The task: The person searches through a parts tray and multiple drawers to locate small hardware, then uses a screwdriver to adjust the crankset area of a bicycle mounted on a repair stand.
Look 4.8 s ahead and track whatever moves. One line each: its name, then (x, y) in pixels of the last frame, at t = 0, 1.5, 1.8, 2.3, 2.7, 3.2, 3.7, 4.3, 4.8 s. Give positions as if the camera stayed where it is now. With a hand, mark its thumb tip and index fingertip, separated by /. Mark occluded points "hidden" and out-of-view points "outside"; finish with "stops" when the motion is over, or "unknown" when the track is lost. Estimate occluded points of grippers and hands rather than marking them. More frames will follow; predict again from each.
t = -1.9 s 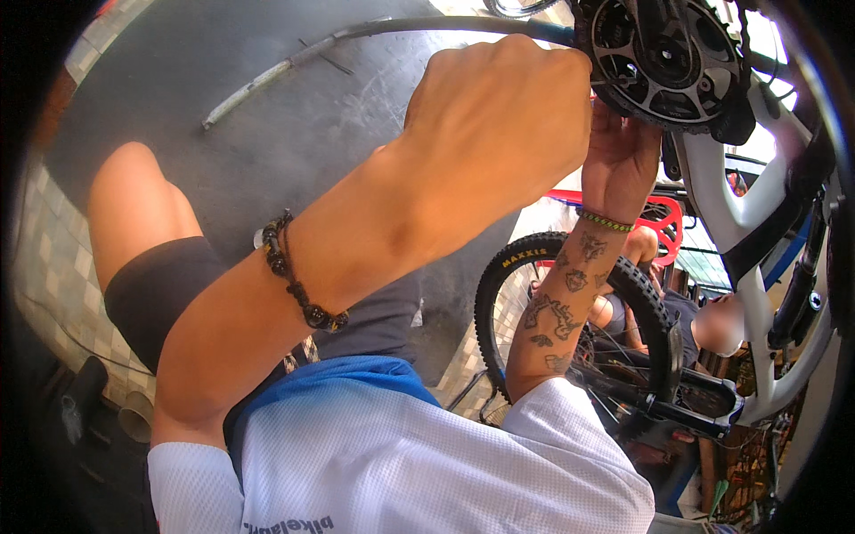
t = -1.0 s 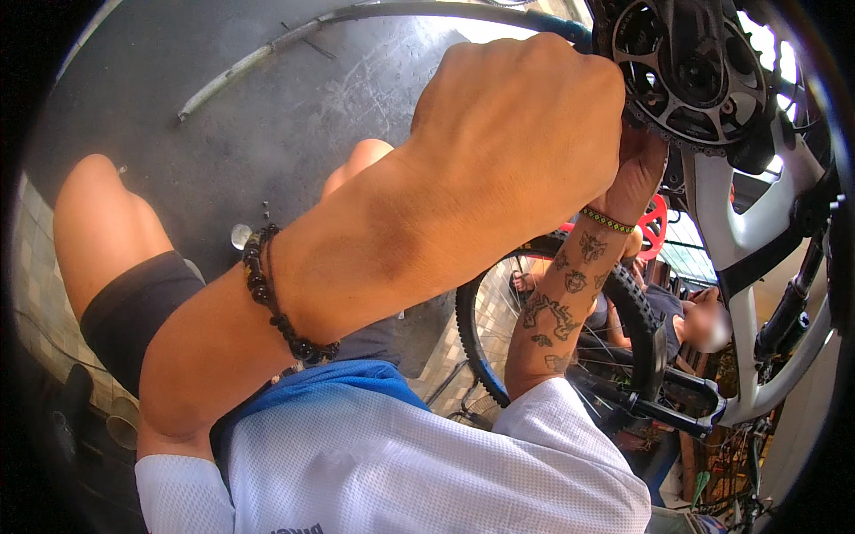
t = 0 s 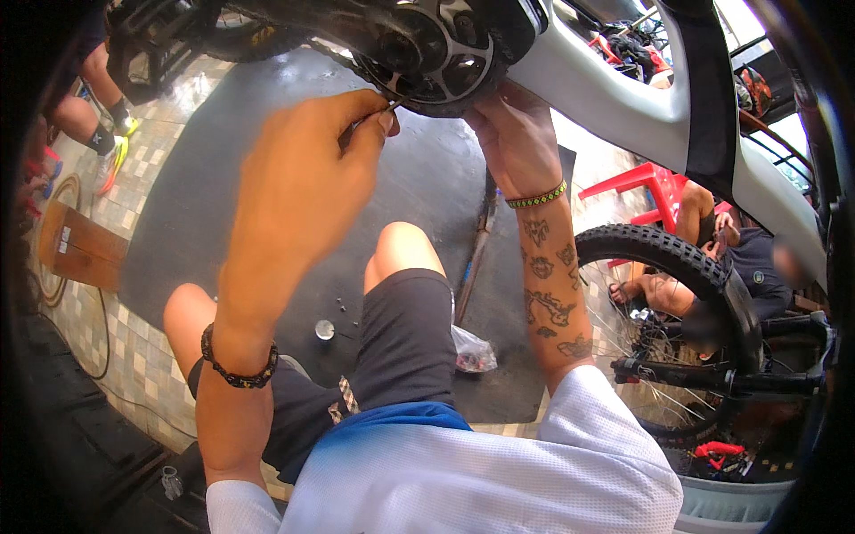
green T-handle hex wrench: (363, 121) hidden hidden (363, 163) (334, 202) (367, 132) (352, 163) (330, 210) (312, 215)
left hand: (375, 119)/(374, 124) (385, 120)/(392, 129) (382, 128)/(364, 129) (391, 100)/(429, 127) (406, 118)/(421, 155) (388, 123)/(378, 141) (385, 141)/(393, 92) (291, 241)/(272, 208) (291, 303)/(259, 272)
right hand: (471, 89)/(468, 59) (471, 91)/(468, 46) (498, 83)/(495, 47) (483, 90)/(472, 59) (462, 101)/(457, 64) (433, 147)/(418, 128) (394, 120)/(371, 120) (411, 116)/(377, 108) (393, 124)/(369, 116)

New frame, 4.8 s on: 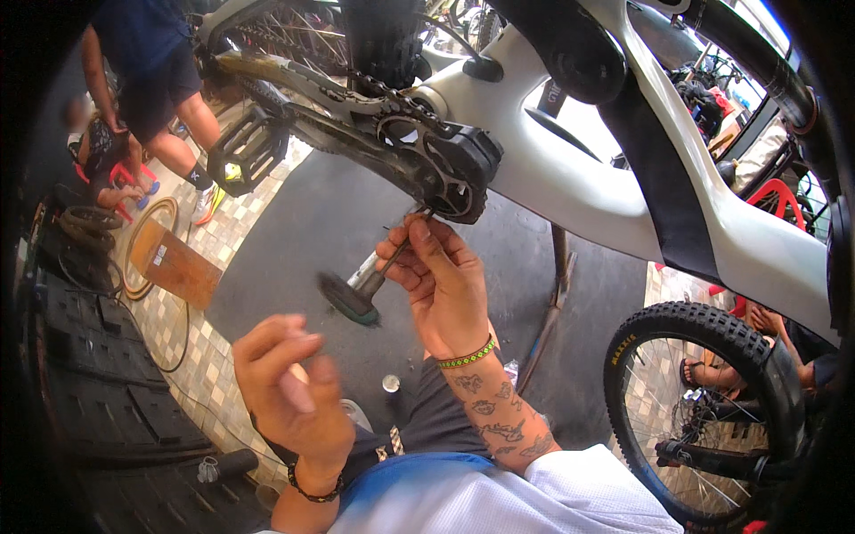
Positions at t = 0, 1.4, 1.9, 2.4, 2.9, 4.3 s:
green T-handle hex wrench: (358, 295) (381, 281) (385, 288) (373, 290) (382, 288) (231, 182)
left hand: (323, 352)/(307, 330) (368, 309)/(361, 271) (371, 306)/(365, 271) (380, 323)/(367, 288) (354, 295)/(390, 270) (251, 165)/(234, 140)
right hand: (420, 230)/(405, 220) (515, 161)/(528, 124) (503, 152)/(511, 106) (498, 141)/(524, 99) (481, 149)/(513, 93) (481, 133)/(510, 90)

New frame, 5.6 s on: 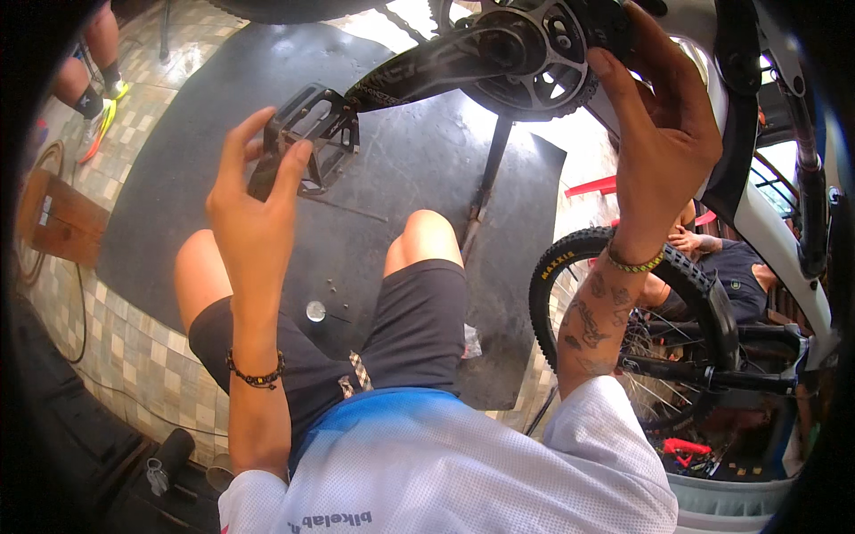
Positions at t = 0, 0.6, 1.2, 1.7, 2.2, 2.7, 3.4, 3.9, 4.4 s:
green T-handle hex wrench: (267, 174) (343, 159) (396, 166) (416, 146) (398, 169) (393, 180) (416, 160) (442, 175) (454, 181)
left hand: (293, 140)/(269, 119) (390, 145)/(377, 119) (444, 141)/(438, 127) (399, 166)/(426, 82) (398, 199)/(370, 124) (392, 226)/(378, 145) (420, 192)/(408, 103) (422, 208)/(437, 133) (401, 191)/(452, 140)
right hand: (594, 46)/(635, 9) (600, 44)/(640, 1) (595, 49)/(632, 7) (581, 52)/(609, 4) (581, 55)/(608, 7) (582, 57)/(610, 7) (597, 45)/(627, 2) stops

